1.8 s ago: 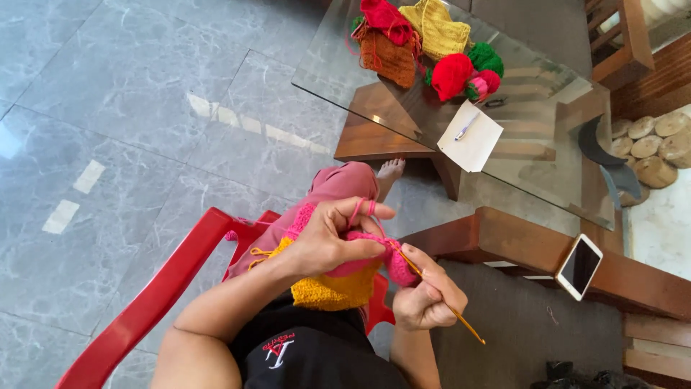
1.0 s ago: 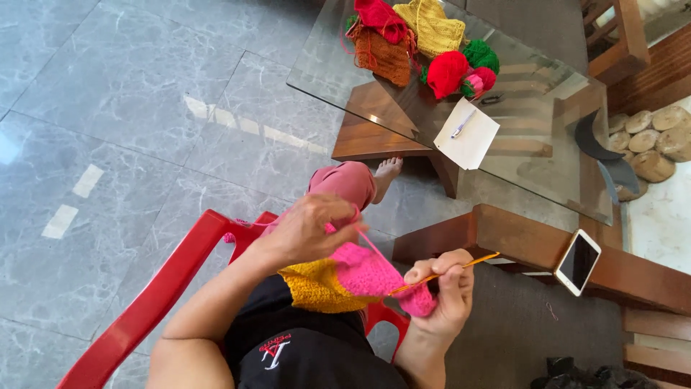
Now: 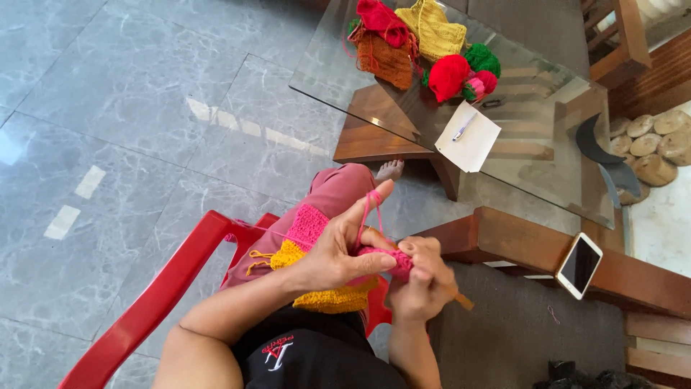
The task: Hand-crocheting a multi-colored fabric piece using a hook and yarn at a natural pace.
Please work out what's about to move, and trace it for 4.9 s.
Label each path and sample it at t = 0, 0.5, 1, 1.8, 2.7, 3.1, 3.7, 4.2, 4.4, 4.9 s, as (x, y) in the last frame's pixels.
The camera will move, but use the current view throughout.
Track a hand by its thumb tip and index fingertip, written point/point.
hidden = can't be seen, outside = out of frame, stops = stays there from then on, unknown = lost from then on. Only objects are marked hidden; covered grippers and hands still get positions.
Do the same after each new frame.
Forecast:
gold crochet hook: (430, 274) (454, 275) (417, 268) (439, 288) (438, 279) (438, 266) (439, 280) (431, 251) (433, 248) (407, 190)
left hand: (392, 262)/(389, 184) (385, 255)/(399, 202) (398, 255)/(397, 197) (369, 249)/(387, 219) (358, 262)/(378, 241) (391, 260)/(399, 215) (353, 274)/(399, 243) (399, 254)/(406, 230) (391, 242)/(394, 236) (372, 207)/(374, 220)
right hand: (421, 270)/(413, 257) (461, 275)/(448, 266) (412, 264)/(410, 254) (436, 285)/(432, 277) (442, 281)/(433, 272) (443, 266)/(434, 260) (440, 282)/(430, 276) (431, 246)/(420, 246) (413, 249)/(417, 232) (436, 235)/(428, 220)

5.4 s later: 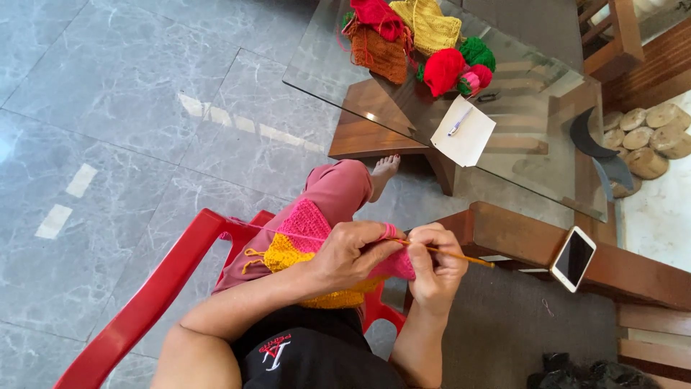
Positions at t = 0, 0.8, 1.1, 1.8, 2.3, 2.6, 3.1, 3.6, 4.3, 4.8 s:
gold crochet hook: (438, 251) (460, 284) (451, 288) (455, 258) (452, 263) (451, 264) (414, 268) (441, 283) (427, 267) (401, 254)
pink and yellow crochet piece: (337, 259) (349, 268) (348, 265) (344, 262) (347, 262) (346, 263) (333, 260) (340, 265) (336, 262) (332, 260)
left hand: (400, 241)/(399, 244) (358, 256)/(379, 188) (401, 253)/(395, 167) (385, 251)/(389, 173) (386, 251)/(385, 172) (382, 250)/(386, 173) (397, 242)/(382, 168) (378, 237)/(382, 190) (389, 240)/(381, 180) (394, 241)/(381, 175)
right hand: (413, 244)/(414, 242) (442, 272)/(448, 264) (439, 268)/(442, 262) (445, 252)/(440, 245) (438, 254)/(435, 249) (435, 255)/(431, 249) (401, 244)/(402, 243) (424, 270)/(424, 260) (409, 256)/(407, 250) (390, 254)/(391, 249)

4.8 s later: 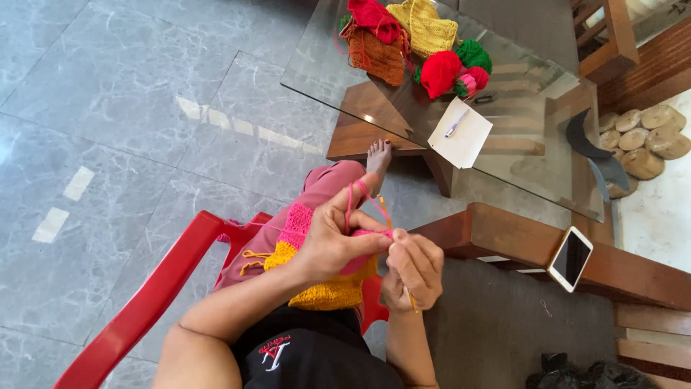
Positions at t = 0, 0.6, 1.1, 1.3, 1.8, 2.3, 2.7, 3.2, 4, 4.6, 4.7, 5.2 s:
gold crochet hook: (399, 256) (439, 279) (417, 253) (426, 250) (428, 254) (415, 272) (434, 263) (439, 277) (440, 271) (446, 274) (447, 275) (426, 274)
left hand: (392, 244)/(378, 177) (376, 236)/(383, 188) (393, 254)/(397, 204) (390, 251)/(396, 205) (369, 259)/(365, 156) (397, 245)/(355, 156) (381, 251)/(371, 163) (382, 262)/(388, 177) (386, 255)/(374, 166) (385, 257)/(378, 173) (385, 259)/(382, 174) (393, 246)/(352, 171)
right hand: (388, 257)/(389, 251) (440, 280)/(431, 264) (423, 250)/(410, 246) (442, 252)/(427, 248) (446, 257)/(432, 250) (412, 270)/(411, 255) (443, 271)/(437, 260) (441, 281)/(434, 271) (450, 278)/(437, 267) (453, 277)/(448, 268) (452, 278)/(448, 271) (430, 269)/(420, 265)

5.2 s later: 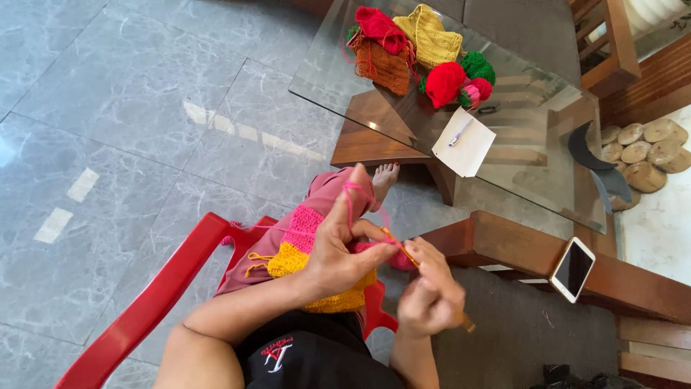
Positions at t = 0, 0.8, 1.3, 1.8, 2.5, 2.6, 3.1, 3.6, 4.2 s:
gold crochet hook: (428, 278) (442, 276) (424, 268) (420, 267) (420, 262) (427, 269) (449, 287) (437, 271) (444, 266)
pink and yellow crochet piece: (331, 264) (352, 266) (339, 264) (335, 265) (337, 265) (337, 265) (339, 271) (336, 265) (356, 277)
left hand: (395, 249)/(356, 175) (373, 222)/(348, 236) (404, 249)/(393, 175) (399, 254)/(393, 188) (398, 261)/(393, 192) (392, 253)/(394, 192) (382, 252)/(398, 207) (401, 263)/(407, 214) (343, 241)/(371, 235)
right hand: (431, 273)/(422, 268) (453, 280)/(444, 269) (424, 275)/(423, 266) (420, 276)/(420, 266) (424, 279)/(415, 262) (432, 280)/(427, 267) (456, 293)/(445, 278) (444, 276)/(435, 264) (461, 263)/(444, 265)

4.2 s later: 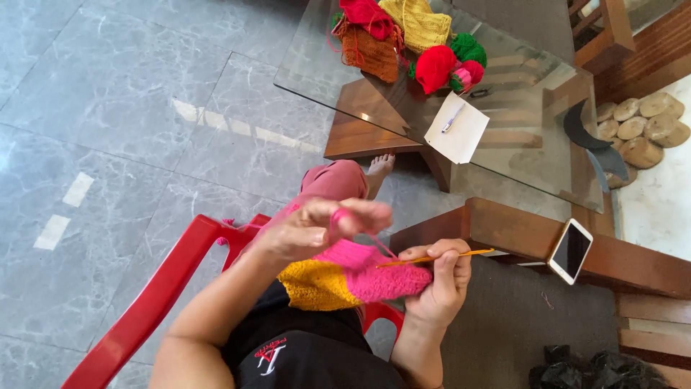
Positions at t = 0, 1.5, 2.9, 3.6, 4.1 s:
gold crochet hook: (436, 258) (443, 265) (414, 257) (417, 259) (424, 270)
pink and yellow crochet piece: (348, 274) (335, 265) (330, 271) (338, 272) (328, 261)
left hand: (327, 240)/(356, 233) (375, 253)/(388, 219) (384, 253)/(378, 237) (353, 230)/(326, 239) (394, 253)/(382, 185)
right hand: (452, 254)/(436, 257) (460, 267)/(441, 260) (422, 259)/(414, 251) (433, 252)/(418, 253) (427, 269)/(419, 261)

